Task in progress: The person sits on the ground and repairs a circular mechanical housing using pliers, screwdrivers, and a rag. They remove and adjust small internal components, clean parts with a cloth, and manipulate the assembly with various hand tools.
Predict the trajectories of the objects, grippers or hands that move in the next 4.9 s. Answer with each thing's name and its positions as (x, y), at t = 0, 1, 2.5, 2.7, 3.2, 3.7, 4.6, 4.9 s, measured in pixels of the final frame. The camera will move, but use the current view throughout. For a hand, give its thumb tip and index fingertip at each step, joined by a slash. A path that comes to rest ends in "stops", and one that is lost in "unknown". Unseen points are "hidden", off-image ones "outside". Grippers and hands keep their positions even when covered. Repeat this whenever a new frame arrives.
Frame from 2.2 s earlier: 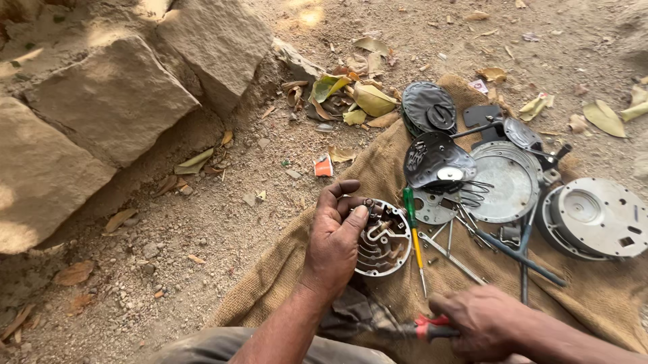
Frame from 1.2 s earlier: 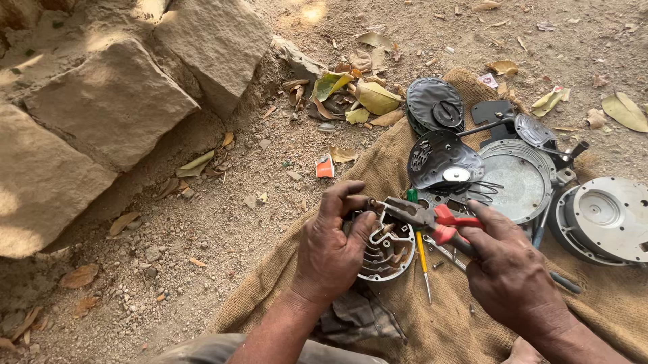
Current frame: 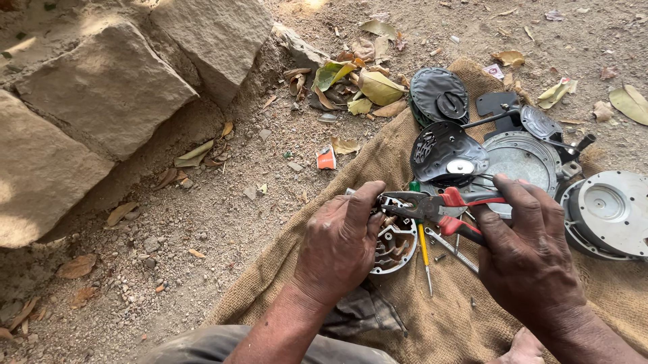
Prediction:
red and grey handled pliers: (441, 210) (436, 217) (427, 230) (426, 237) (423, 231) (437, 215) stops
left hand: (379, 214)/(377, 180) (373, 218)/(376, 182) (362, 234)/(378, 203) (362, 234)/(379, 202) (366, 220)/(377, 196) (375, 208)/(362, 171) stops
right hand: (487, 238)/(477, 206) (464, 233)/(472, 224) (461, 250)/(458, 233) (449, 262)/(448, 243) (442, 255)/(446, 236) (451, 245)/(456, 231) (464, 235)/(467, 217) (467, 239)/(464, 212)

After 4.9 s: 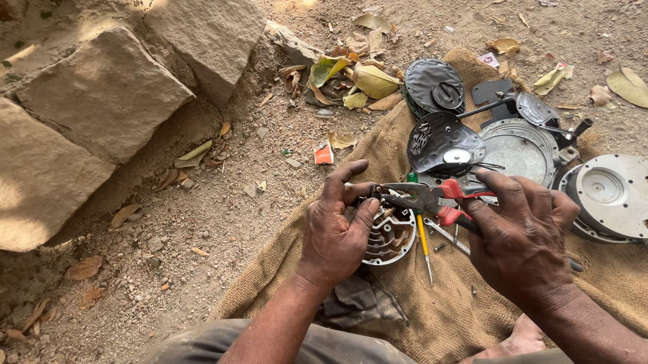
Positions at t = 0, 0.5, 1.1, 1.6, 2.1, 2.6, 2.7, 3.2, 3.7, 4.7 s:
red and grey handled pliers: (439, 202) (443, 202) (439, 207) (438, 211) (436, 211) (435, 208) (434, 208) (433, 210) (431, 207) (427, 214)
small metal lever assembly: (375, 191) (378, 197) (375, 204) (374, 209) (374, 206) (371, 201) (371, 202) (372, 201) (373, 199) hidden
left hand: (373, 203)/(361, 166) (377, 208)/(365, 168) (379, 216)/(370, 173) (382, 217)/(374, 180) (378, 216)/(371, 179) (379, 211)/(368, 170) (382, 213)/(370, 170) (380, 217)/(382, 173) (375, 214)/(367, 166) (366, 220)/(380, 176)
right hand: (466, 226)/(462, 200) (478, 221)/(463, 192) (477, 212)/(461, 190) (474, 226)/(464, 198) (465, 223)/(459, 197) (461, 233)/(454, 202) (462, 233)/(450, 199) (460, 225)/(452, 193) (462, 231)/(449, 197) (460, 230)/(450, 202)

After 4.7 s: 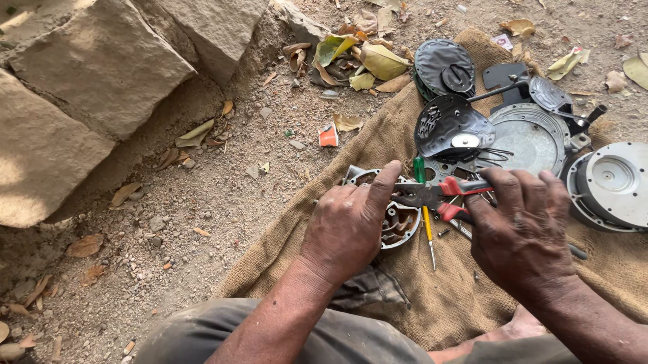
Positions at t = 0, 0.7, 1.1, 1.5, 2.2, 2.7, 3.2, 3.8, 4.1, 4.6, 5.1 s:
red and grey handled pliers: (439, 197) (433, 206) (429, 210) (427, 215) (434, 223) (407, 291) (421, 298) stops
small metal lever assembly: hidden hidden hidden hidden (373, 172) (386, 177) (396, 189) (400, 195) (398, 197) (399, 203) (413, 210)
left hand: (375, 203)/(393, 157) (373, 207)/(388, 164) (372, 213)/(390, 167) (367, 218)/(389, 174) (365, 180)/(355, 143) (380, 191)/(382, 159) (386, 187)/(388, 167) (381, 188)/(388, 177) (378, 189)/(382, 182) (380, 196)/(382, 192) (388, 206)/(400, 203)
right hand: (471, 215)/(462, 186) (467, 225)/(463, 201) (461, 228)/(464, 217) (463, 231)/(455, 219) (458, 247)/(454, 246) (435, 301)/(434, 297) (405, 213)/(396, 191) (417, 208)/(418, 194) (418, 209)/(420, 196) (419, 213)/(419, 203) (432, 203)/(417, 191)

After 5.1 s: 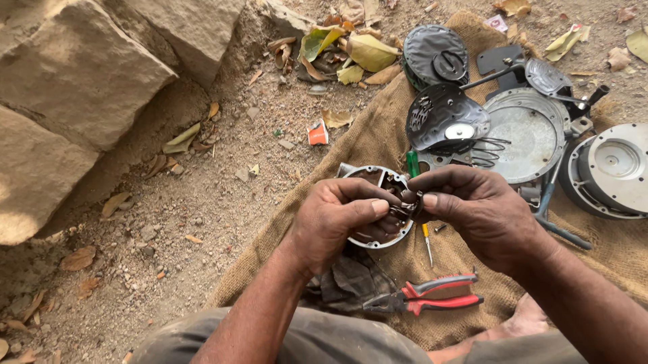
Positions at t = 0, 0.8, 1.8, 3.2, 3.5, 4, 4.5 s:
small metal lever assembly: (407, 207) (405, 213) (395, 190) (401, 203) (402, 204) (450, 177) (529, 211)
left hand: (380, 205)/(392, 201) (379, 207)/(391, 204) (367, 182)/(374, 182) (381, 193)/(392, 189) (380, 194)/(390, 190) (365, 258)/(359, 233) (472, 310)/(462, 279)
right hand: (427, 199)/(412, 187) (421, 202)/(404, 202) (417, 206)/(400, 211) (422, 202)/(405, 222) (420, 205)/(404, 225) (445, 203)/(434, 201) (518, 233)/(520, 226)

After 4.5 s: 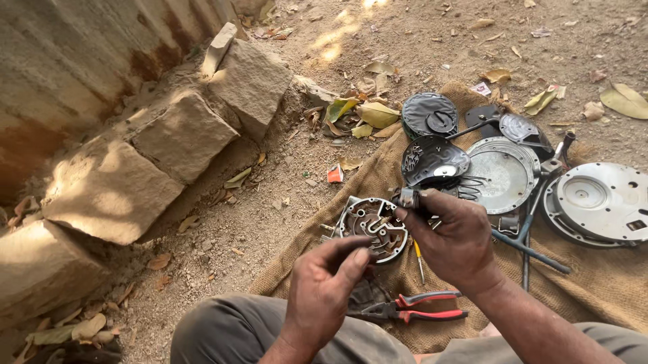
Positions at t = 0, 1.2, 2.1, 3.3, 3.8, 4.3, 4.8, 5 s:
small metal lever assembly: (407, 198) (365, 213) hidden (330, 218) (338, 219) (345, 218) stops
yellow-sleeved screwdriver shaft: (417, 250) (417, 250) (400, 234) (397, 204) (385, 207) (379, 203) (374, 203) (369, 206)
green screwdriver handle: (399, 196) (399, 196) (401, 205) (429, 168) (418, 172) (418, 171) (423, 181) (420, 187)
left hand: (364, 254)/(370, 243) (353, 210)/(364, 211) (350, 209)/(352, 204) (335, 232)/(325, 219) (330, 219)/(332, 220) (340, 212)/(342, 212) stops
right hand: (401, 212)/(403, 208) (362, 220)/(362, 216) (401, 247)/(410, 239) (390, 217)/(393, 210) (377, 221)/(381, 215) (371, 215)/(372, 206) (363, 210)/(369, 204) (358, 212)/(364, 204)

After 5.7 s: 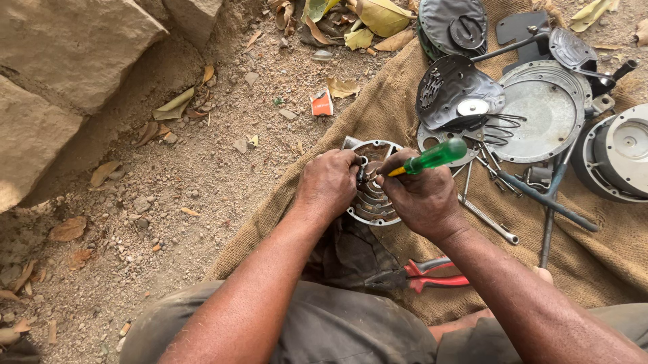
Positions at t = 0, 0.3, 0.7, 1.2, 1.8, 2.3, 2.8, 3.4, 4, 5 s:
small metal lever assembly: (361, 174) (360, 174) (358, 173) (361, 174) (361, 169) (360, 167) (344, 177) (322, 192) (366, 171) (362, 175)
yellow-sleeved screwdriver shaft: (395, 172) (394, 175) (396, 175) (399, 171) (398, 172) (410, 155) (444, 172) (489, 146) (409, 169) (412, 170)
green screwdriver handle: (437, 157) (438, 161) (443, 164) (448, 154) (441, 155) (429, 101) (417, 130) (401, 193) (384, 260) (384, 260)
left hand: (356, 165)/(354, 165) (355, 164)/(353, 168) (355, 164)/(352, 168) (355, 164)/(354, 168) (354, 164)/(352, 168) (361, 177)/(354, 167) (374, 166)/(368, 132) (434, 194)/(421, 191) (372, 181)/(375, 152) (366, 177)/(368, 164)
right hand: (379, 179)/(381, 173) (378, 182)/(380, 176) (381, 181)/(383, 176) (381, 177)/(383, 172) (380, 180)/(382, 173) (393, 169)/(398, 159) (440, 166)/(435, 160) (478, 157)/(473, 141) (410, 165)/(410, 158) (411, 172)/(410, 163)

